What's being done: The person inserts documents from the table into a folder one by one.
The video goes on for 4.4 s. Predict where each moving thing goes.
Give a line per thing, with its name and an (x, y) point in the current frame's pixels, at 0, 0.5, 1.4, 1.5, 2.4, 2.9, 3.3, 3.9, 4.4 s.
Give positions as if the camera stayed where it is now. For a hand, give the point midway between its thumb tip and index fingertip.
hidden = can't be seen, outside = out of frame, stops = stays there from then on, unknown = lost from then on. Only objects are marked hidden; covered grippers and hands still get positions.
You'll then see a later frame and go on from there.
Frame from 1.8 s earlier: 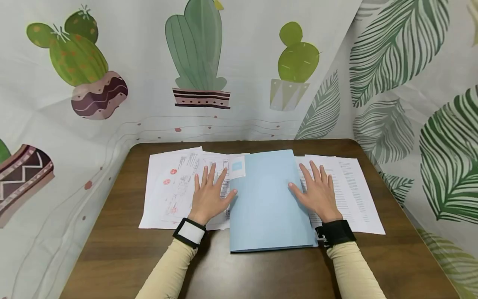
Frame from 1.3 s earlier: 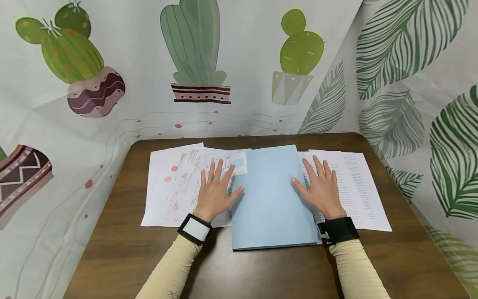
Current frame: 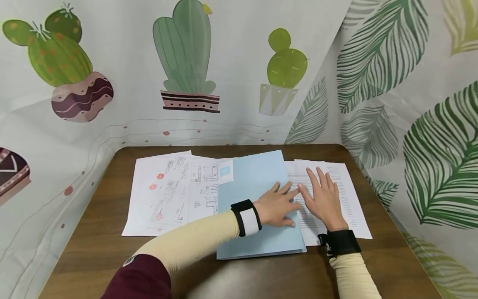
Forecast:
light blue folder: (258, 205) (249, 202) (215, 207) stops
left hand: (295, 216) (268, 198) (152, 200) (151, 204) (209, 214) (215, 215) unknown
right hand: (300, 177) (268, 197) (261, 201) (261, 202) (260, 202) (260, 202) (244, 200) (222, 204) unknown

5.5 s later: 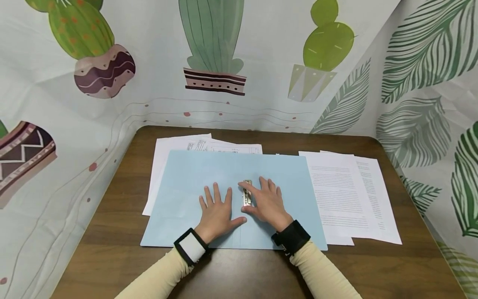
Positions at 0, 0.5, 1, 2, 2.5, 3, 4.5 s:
right hand: (237, 197) (238, 200) (239, 201) (238, 201) (237, 199) (237, 196) (240, 172)

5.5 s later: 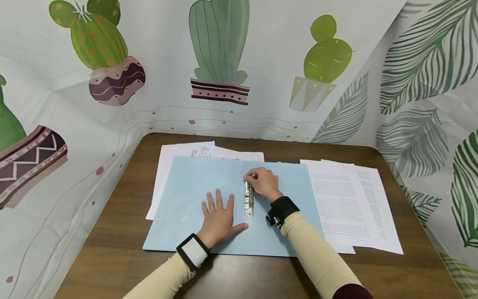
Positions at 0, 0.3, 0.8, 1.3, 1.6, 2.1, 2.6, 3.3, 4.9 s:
right hand: (241, 177) (241, 177) (242, 177) (242, 177) (249, 174) (286, 170) (334, 177) (374, 189) (374, 201)

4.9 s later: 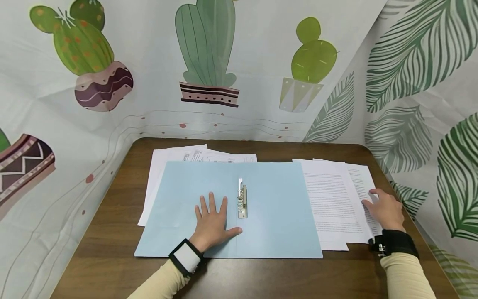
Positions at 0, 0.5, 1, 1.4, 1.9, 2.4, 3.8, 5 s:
printed sheet with red marks: (364, 202) (364, 201) (364, 201) (368, 195) (375, 177) (401, 166) (332, 175) (280, 196)
right hand: (365, 197) (367, 195) (374, 197) (380, 192) (408, 171) (445, 156) (363, 170) (300, 187)

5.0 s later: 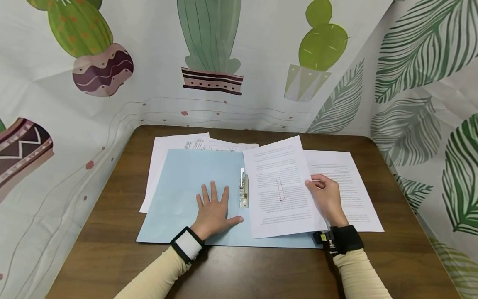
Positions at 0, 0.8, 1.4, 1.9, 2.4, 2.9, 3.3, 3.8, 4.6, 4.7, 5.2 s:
right hand: (303, 179) (301, 180) (300, 186) (300, 188) (300, 187) (297, 192) (297, 195) (296, 196) (296, 196) (296, 195) (315, 183)

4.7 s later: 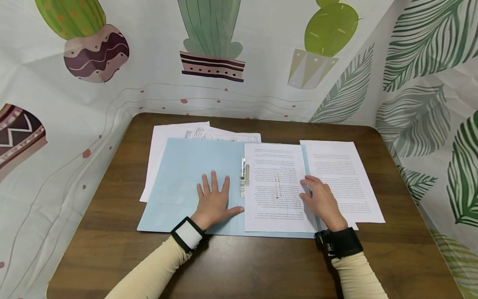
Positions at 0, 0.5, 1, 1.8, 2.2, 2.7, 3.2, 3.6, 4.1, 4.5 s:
right hand: (298, 187) (317, 175) (353, 173) (369, 179) (361, 181) (356, 185) (355, 186) (355, 185) (362, 182) (364, 184)

